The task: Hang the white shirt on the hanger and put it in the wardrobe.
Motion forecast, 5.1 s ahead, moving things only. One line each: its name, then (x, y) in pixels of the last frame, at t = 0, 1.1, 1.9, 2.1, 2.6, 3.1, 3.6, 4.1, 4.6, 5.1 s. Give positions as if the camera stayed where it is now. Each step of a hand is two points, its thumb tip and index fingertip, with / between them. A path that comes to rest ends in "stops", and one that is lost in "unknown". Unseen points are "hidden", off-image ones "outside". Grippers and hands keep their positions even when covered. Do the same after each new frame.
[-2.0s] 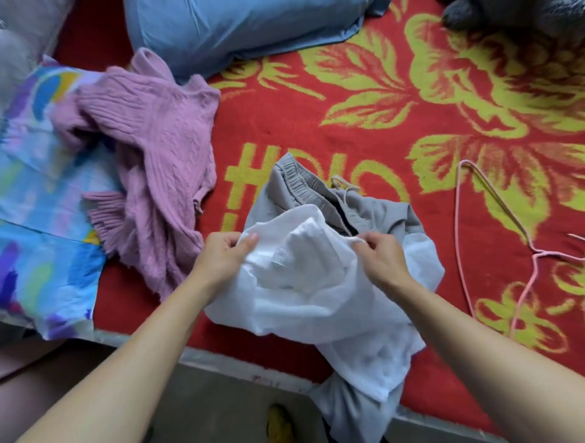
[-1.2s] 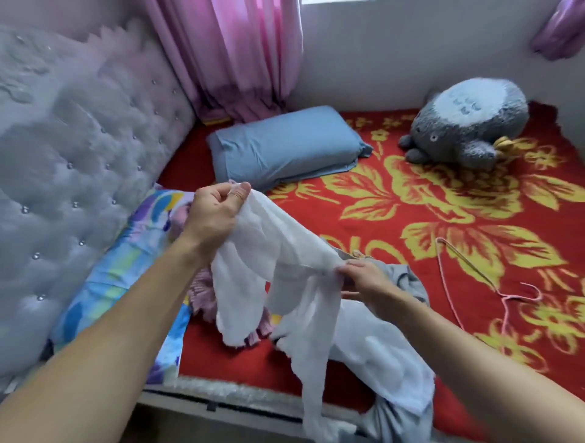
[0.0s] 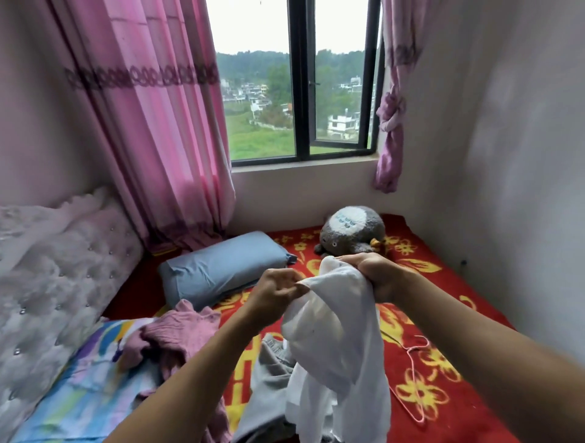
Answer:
white shirt: (338, 347) (315, 377) (341, 366) (352, 365) (359, 383) (357, 378) (347, 381) (331, 384) (315, 389) (316, 402)
pink wire hanger: (402, 375) (402, 375) (402, 375) (402, 375) (402, 375) (390, 361) (362, 336) (345, 343) (307, 369) (303, 364)
left hand: (308, 286)/(303, 295) (225, 327)/(235, 301) (266, 263)/(254, 267) (272, 270)/(277, 276) (319, 332)/(320, 339) (313, 339)/(315, 347) (302, 345)/(305, 350) (278, 338)/(278, 346) (289, 344)/(290, 349) (288, 355)/(283, 359)
right hand: (334, 265)/(327, 275) (339, 276)/(341, 288) (383, 251)/(384, 247) (387, 267)/(388, 270) (389, 353)/(394, 358) (398, 352)/(412, 359) (372, 323)/(369, 328) (344, 313)/(348, 321) (303, 343)/(306, 353) (327, 368)/(324, 365)

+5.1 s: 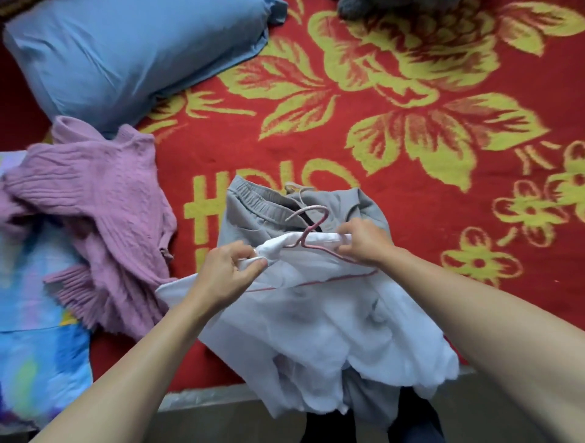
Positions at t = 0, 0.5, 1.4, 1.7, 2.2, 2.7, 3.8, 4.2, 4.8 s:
white shirt: (320, 324) (320, 304) (181, 204) hidden hidden hidden hidden hidden hidden
left hand: (265, 260)/(255, 271) (265, 237)/(255, 246) unknown
right hand: (340, 246)/(335, 238) (421, 201)/(409, 195) unknown

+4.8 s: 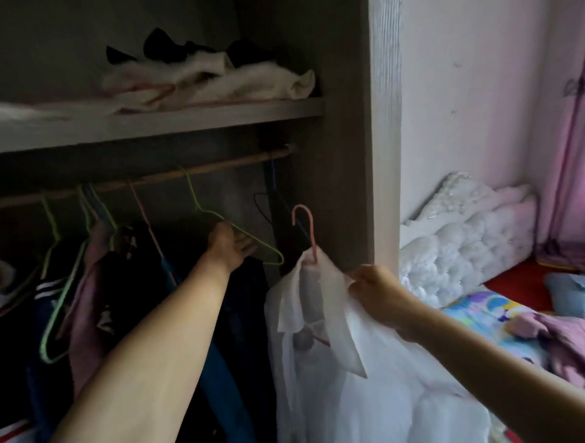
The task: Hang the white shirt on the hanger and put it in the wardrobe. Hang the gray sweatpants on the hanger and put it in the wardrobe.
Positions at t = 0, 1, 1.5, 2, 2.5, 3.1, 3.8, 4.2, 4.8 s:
white shirt: (361, 375) (229, 313) (235, 347) (235, 347) (235, 347) hidden hidden hidden hidden
pink wire hanger: (313, 288) (169, 186) (172, 185) (172, 185) hidden hidden hidden hidden hidden
blue wire hanger: (276, 203) (276, 203) (276, 203) (273, 224) (454, 407) hidden outside outside outside
green wire hanger: (224, 228) (94, 253) (135, 239) (135, 239) hidden hidden hidden hidden hidden
left hand: (233, 224)/(245, 223) (128, 252)/(138, 235) (187, 237)/(188, 227) (217, 239)/(218, 228) (339, 304)/(350, 298) outside outside outside outside
right hand: (356, 285)/(342, 289) (211, 211)/(222, 212) (279, 220)/(290, 217) (289, 212)/(285, 211) (533, 436)/outside unknown

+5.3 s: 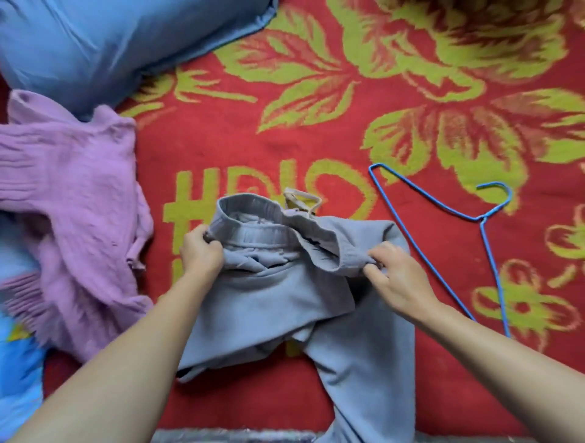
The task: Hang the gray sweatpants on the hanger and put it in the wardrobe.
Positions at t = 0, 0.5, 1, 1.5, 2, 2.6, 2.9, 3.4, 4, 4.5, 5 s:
gray sweatpants: (311, 301) outside hidden hidden hidden hidden (454, 441) (348, 287) (362, 285) (305, 292) (304, 297)
left hand: (210, 247)/(218, 240) (60, 417)/(115, 372) unknown
right hand: (368, 265)/(367, 269) (501, 359)/(481, 353) unknown

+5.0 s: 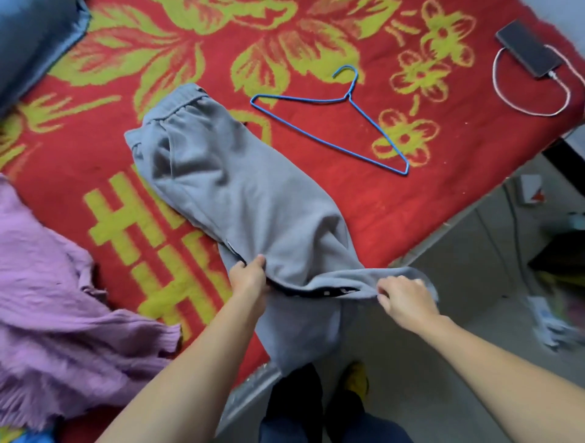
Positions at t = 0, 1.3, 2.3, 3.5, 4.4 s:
gray sweatpants: (261, 224) (260, 221) (229, 198) (224, 193) (236, 231)
blue wire hanger: (338, 123) (343, 129) (259, 55) (210, 168) (269, 238)
left hand: (263, 257)/(262, 258) (238, 186)/(230, 176) (177, 138)/(162, 130) (146, 124)/(132, 121) (102, 254)/(92, 256)
right hand: (378, 291)/(380, 292) (362, 136)/(367, 124) (224, 11)/(226, 22) (215, 173)/(203, 171) (241, 240)/(245, 245)

